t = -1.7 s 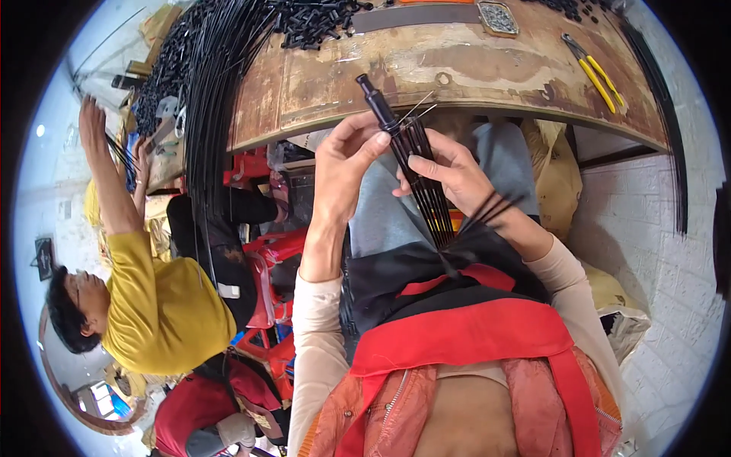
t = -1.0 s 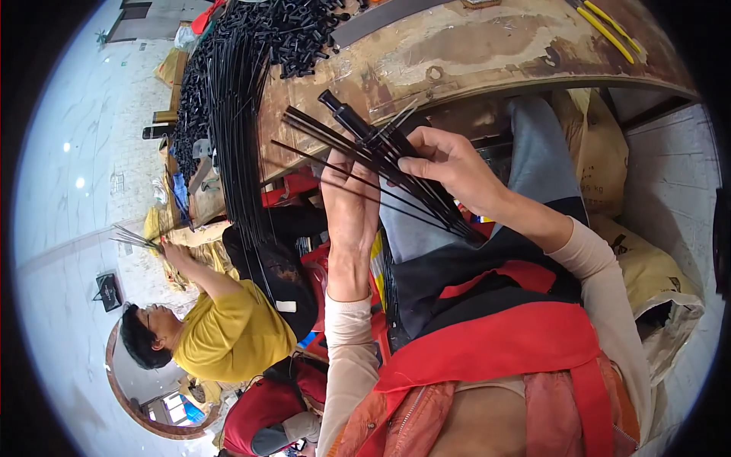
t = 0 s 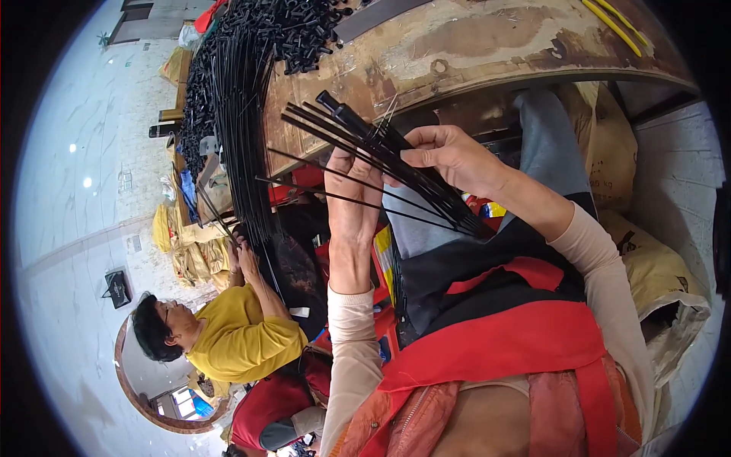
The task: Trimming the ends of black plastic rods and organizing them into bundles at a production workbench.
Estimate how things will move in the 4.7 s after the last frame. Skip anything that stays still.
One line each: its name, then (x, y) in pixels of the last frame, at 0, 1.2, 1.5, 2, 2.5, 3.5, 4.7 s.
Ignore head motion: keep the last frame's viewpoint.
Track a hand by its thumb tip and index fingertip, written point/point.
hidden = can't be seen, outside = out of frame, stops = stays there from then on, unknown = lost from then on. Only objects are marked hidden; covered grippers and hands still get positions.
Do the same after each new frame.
black rod bundle with plastic hub: (394, 160) (388, 168) (386, 172) (385, 176) (381, 176) (385, 174) (394, 168)
left hand: (366, 154)/(366, 130) (387, 151)/(376, 142) (386, 157)/(378, 140) (398, 154)/(388, 144) (396, 152)/(390, 142) (407, 164)/(401, 146) (410, 149)/(402, 138)
right hand: (406, 155)/(395, 150) (403, 168)/(399, 155) (402, 166)/(399, 149) (405, 173)/(411, 166) (408, 162)/(402, 156) (416, 172)/(402, 156) (419, 160)/(410, 150)

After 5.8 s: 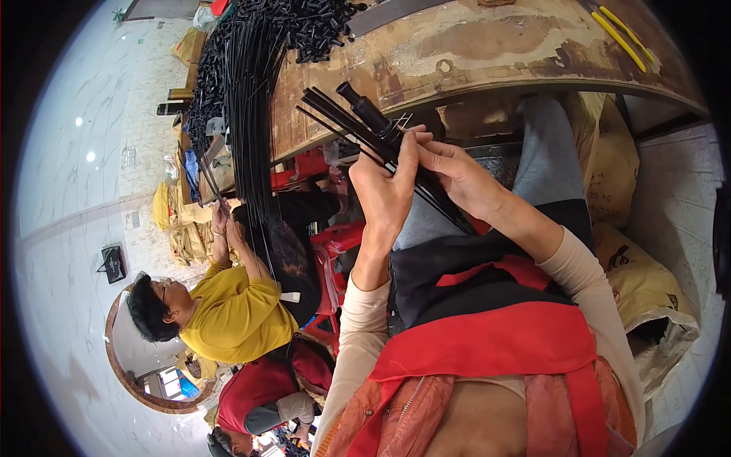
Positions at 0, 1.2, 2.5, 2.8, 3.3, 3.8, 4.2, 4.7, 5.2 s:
black rod bundle with plastic hub: (397, 154) (429, 140) (412, 154) (400, 157) (400, 163) (404, 172) (404, 190) (399, 187) (400, 169)
yellow-handled cutting pliers: (614, 31) (610, 4) (493, 174) (489, 169) (467, 188) (477, 189) (447, 206) (435, 196) (430, 165)
left hand: (409, 135)/(414, 134) (461, 151)/(456, 130) (423, 142)/(435, 125) (424, 156)/(435, 125) (429, 163)/(440, 135) (437, 181)/(447, 135) (431, 207)/(448, 148) (426, 200)/(438, 143) (422, 171)/(436, 128)
right hand: (423, 147)/(397, 149) (613, 15)/(616, 6) (545, 155)/(497, 116) (536, 151)/(493, 112) (512, 164)/(467, 128) (518, 163)/(479, 128) (509, 154)/(456, 125) (503, 149)/(449, 122) (492, 135)/(441, 108)

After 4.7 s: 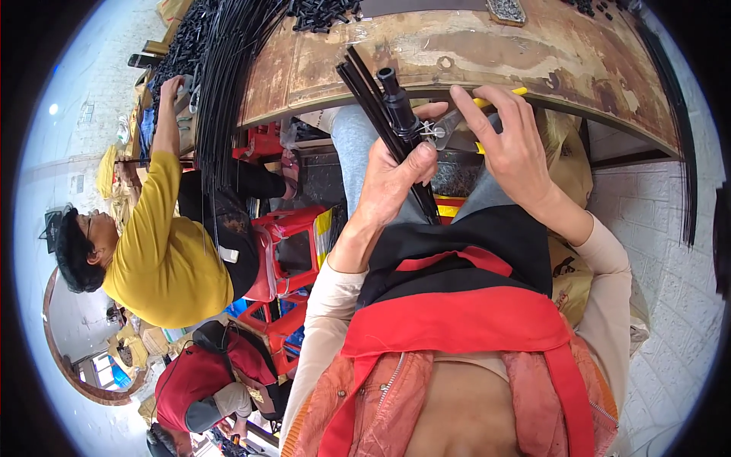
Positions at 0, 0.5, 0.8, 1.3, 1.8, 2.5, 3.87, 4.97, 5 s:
black rod bundle with plastic hub: (400, 137) (399, 123) (401, 118) (411, 122) (409, 117) (410, 118) (410, 126) (425, 116) (420, 118)
yellow-handled cutting pliers: (471, 120) (466, 107) (472, 110) (497, 152) (494, 143) (494, 151) (497, 152) (510, 148) (506, 146)
left hand: (433, 145)/(437, 109) (429, 122)/(435, 98) (430, 119)/(436, 93) (445, 135)/(455, 116) (445, 135)/(458, 116) (434, 131)/(457, 109) (446, 147)/(460, 126) (456, 128)/(454, 134) (455, 129)/(453, 136)
right hand: (489, 127)/(457, 89) (479, 116)/(450, 79) (475, 110)/(458, 80) (500, 178)/(487, 139) (512, 176)/(507, 147) (507, 171)/(496, 177) (506, 183)/(497, 142) (488, 151)/(509, 170) (489, 151)/(514, 168)

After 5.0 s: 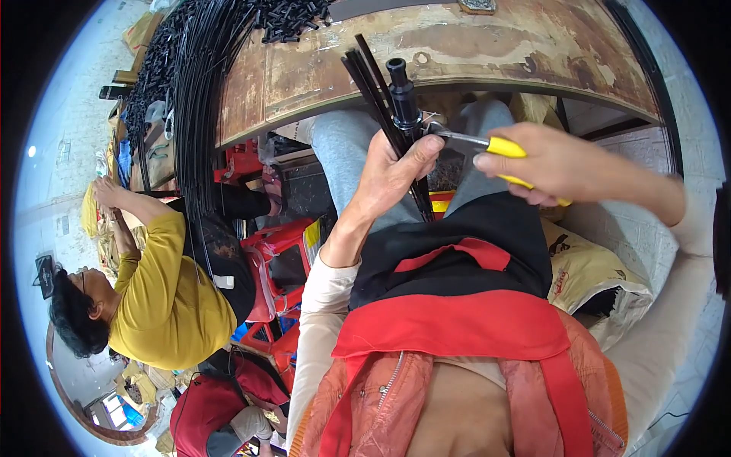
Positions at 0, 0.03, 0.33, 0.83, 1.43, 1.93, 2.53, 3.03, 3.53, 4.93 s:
black rod bundle with plastic hub: (403, 128) (398, 130) (386, 133) (387, 132) (392, 125) (396, 123) (403, 128) (420, 130) (445, 121) (452, 114)
yellow-handled cutting pliers: (495, 151) (490, 150) (475, 150) (472, 121) (466, 112) (478, 115) (489, 127) (498, 120) (522, 113) (526, 113)
left hand: (437, 137)/(435, 143) (436, 138)/(434, 144) (420, 133)/(424, 136) (420, 135)/(414, 146) (425, 125)/(415, 135) (426, 120)/(425, 112) (434, 138)/(433, 95) (423, 134)/(437, 101) (444, 112)/(467, 94) (453, 116)/(429, 101)
right hand: (472, 158)/(496, 173) (473, 158)/(500, 171) (460, 162)/(471, 166) (501, 133)/(450, 96) (499, 125)/(457, 88) (496, 133)/(474, 90) (511, 143)/(485, 103) (518, 135)/(489, 99) (527, 122)/(505, 94) (532, 123)/(512, 96)

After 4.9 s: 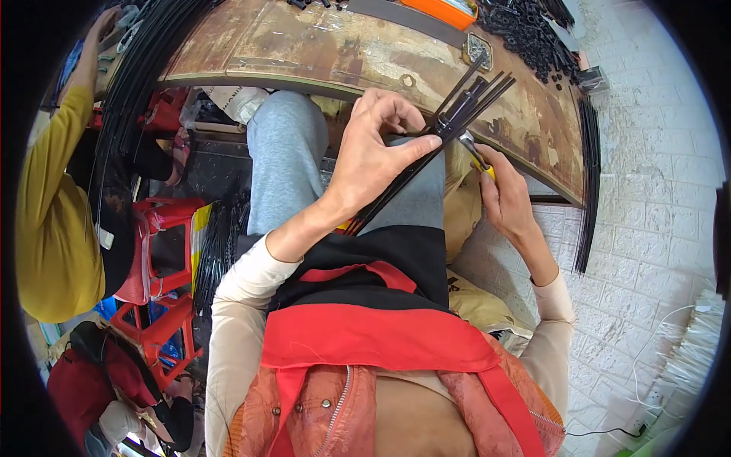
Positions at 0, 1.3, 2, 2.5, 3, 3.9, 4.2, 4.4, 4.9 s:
black rod bundle with plastic hub: (432, 142) (421, 140) (421, 148) (453, 171) (371, 131) (376, 129) (370, 127) (364, 127) (358, 129)
yellow-handled cutting pliers: (485, 167) (483, 167) (441, 186) (471, 200) (444, 175) (442, 184) (438, 180) (433, 174) (407, 181)
left hand: (431, 144)/(418, 121) (425, 139)/(411, 126) (427, 154)/(431, 144) (453, 186)/(453, 167) (396, 142)/(400, 129) (411, 151)/(411, 132) (400, 143)/(405, 129) (395, 145)/(403, 128) (385, 146)/(387, 135)
right hand: (487, 176)/(480, 149) (485, 178)/(482, 148) (449, 199)/(428, 182) (479, 205)/(465, 188) (446, 196)/(443, 154) (452, 221)/(447, 190) (452, 220)/(432, 194) (440, 204)/(443, 165) (400, 192)/(391, 204)

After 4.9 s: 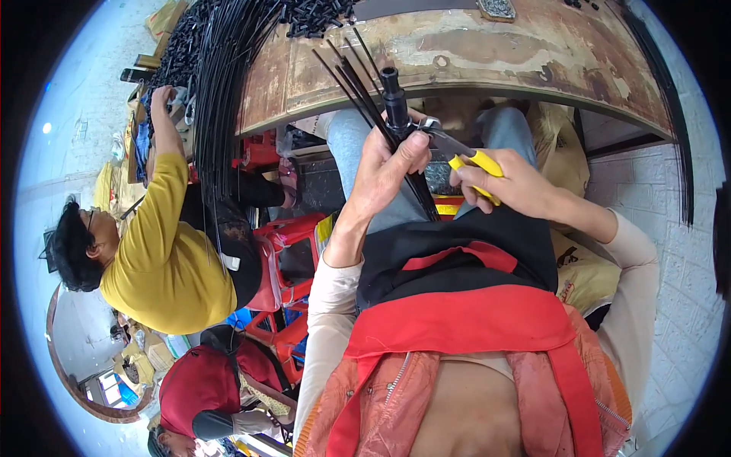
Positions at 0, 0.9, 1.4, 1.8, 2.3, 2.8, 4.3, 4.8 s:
black rod bundle with plastic hub: (396, 130) (401, 119) (414, 96) (417, 105) (413, 125) (451, 132) (427, 133) (426, 131)
yellow-handled cutting pliers: (468, 160) (489, 132) (491, 14) outside (519, 43) (536, 113) (508, 131) (502, 128)
small metal clip: hidden hidden hidden hidden hidden (476, 141) (452, 137) (448, 135)
left hand: (424, 137)/(428, 125) (418, 116)/(426, 106) (417, 90)/(435, 97) (423, 106)/(440, 110) (424, 127)/(440, 126) (441, 135)/(478, 117) (415, 140)/(455, 121) (420, 138)/(458, 112)
right hand: (462, 174)/(462, 186) (483, 140)/(499, 152) (511, 15)/(502, 6) outside (493, 65)/(486, 59) (492, 145)/(486, 126) (467, 143)/(466, 133) (464, 139)/(466, 124)

